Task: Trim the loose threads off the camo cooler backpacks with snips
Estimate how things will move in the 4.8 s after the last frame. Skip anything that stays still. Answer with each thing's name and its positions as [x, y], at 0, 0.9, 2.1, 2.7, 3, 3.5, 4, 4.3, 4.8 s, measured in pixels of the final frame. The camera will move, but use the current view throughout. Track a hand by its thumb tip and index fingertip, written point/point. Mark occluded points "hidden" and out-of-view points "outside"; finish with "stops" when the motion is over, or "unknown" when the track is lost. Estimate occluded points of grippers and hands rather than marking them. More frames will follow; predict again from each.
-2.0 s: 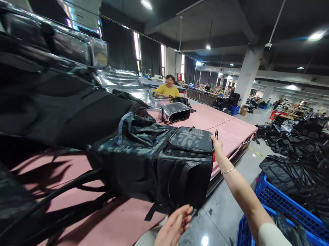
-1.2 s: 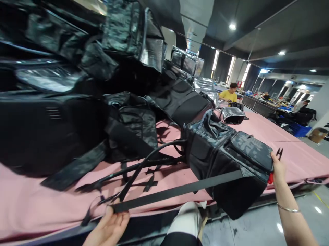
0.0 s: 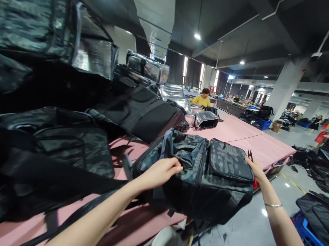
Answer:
red and black thread snips: [252, 164] [194, 181] [186, 177] [171, 183] [168, 184] [168, 184] [196, 177] [204, 170] [204, 171]
left hand: [181, 166]/[178, 171] [180, 170]/[177, 175] [156, 171]/[152, 177] [150, 175]/[145, 180] [149, 175]/[144, 180] [148, 176]/[144, 180] [158, 193]/[161, 180] [188, 165]/[191, 165] [189, 161]/[187, 165]
right hand: [244, 157]/[241, 160] [194, 181]/[193, 179] [181, 179]/[182, 173] [171, 187]/[172, 184] [168, 188]/[171, 185] [168, 188]/[171, 185] [190, 176]/[191, 172] [204, 171]/[203, 167] [203, 172]/[203, 170]

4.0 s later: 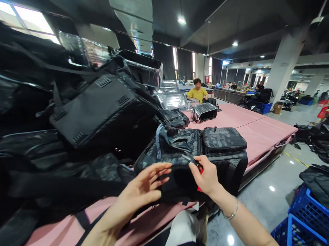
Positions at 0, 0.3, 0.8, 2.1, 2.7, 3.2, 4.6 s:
red and black thread snips: [197, 165] [205, 159] [205, 159] [199, 163] [199, 157] [197, 156] [206, 177]
left hand: [162, 184]/[164, 172] [189, 156]/[192, 155] [190, 153]/[189, 156] [186, 151]/[186, 156] [190, 146]/[188, 149] [185, 150]/[185, 154] [188, 160]/[189, 160]
right hand: [192, 165]/[193, 162] [205, 159]/[204, 156] [204, 161]/[204, 158] [197, 163]/[199, 162] [197, 158]/[200, 157] [196, 159]/[199, 158] [204, 181]/[207, 168]

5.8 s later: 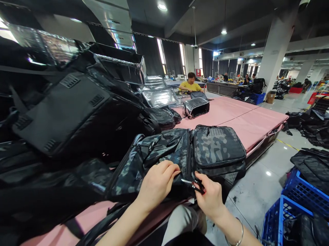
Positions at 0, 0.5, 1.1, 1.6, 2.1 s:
red and black thread snips: [195, 184] [197, 183] [197, 195] [198, 193] [202, 164]
left hand: [177, 171]/[178, 173] [161, 171]/[165, 184] [176, 171]/[177, 178] [167, 167]/[167, 168] [143, 176]/[143, 169]
right hand: [199, 185]/[195, 176] [200, 183]/[196, 174] [199, 195]/[194, 184] [199, 193]/[194, 183] [201, 165]/[199, 159]

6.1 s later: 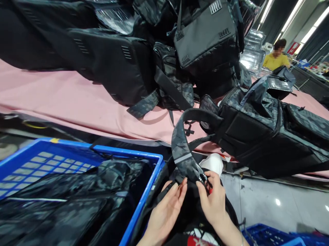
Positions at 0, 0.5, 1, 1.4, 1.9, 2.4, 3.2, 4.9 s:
black camo cooler backpack: [272, 135] [274, 135] [274, 138] [275, 140] [276, 141] [276, 140] [275, 140] [260, 137]
red and black thread snips: [205, 182] [202, 206] [201, 206] [206, 215] [207, 218] [209, 213] [215, 215] [288, 178]
left hand: [176, 189]/[172, 184] [180, 201]/[177, 194] [186, 204]/[179, 202] [189, 211]/[182, 210] [188, 215]/[181, 213] [188, 215]/[179, 213] [184, 210]/[181, 208] unknown
right hand: [200, 185]/[203, 176] [197, 208]/[198, 200] [199, 210]/[200, 206] [199, 215]/[200, 211] [200, 220]/[202, 213] [203, 216]/[203, 214] [206, 211]/[207, 211] [284, 179]/[286, 173]

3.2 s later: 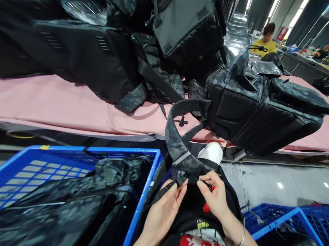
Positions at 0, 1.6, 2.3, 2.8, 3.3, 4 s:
black camo cooler backpack: [261, 111] [248, 113] [246, 118] [246, 121] [249, 120] [247, 118]
red and black thread snips: [208, 186] [276, 147] [306, 117] [303, 123] [302, 127] [302, 119]
right hand: [200, 183]/[201, 184] [272, 148]/[275, 142] [312, 116]/[305, 105] [308, 125]/[300, 115] [304, 125]/[299, 118] [306, 121]/[300, 110]

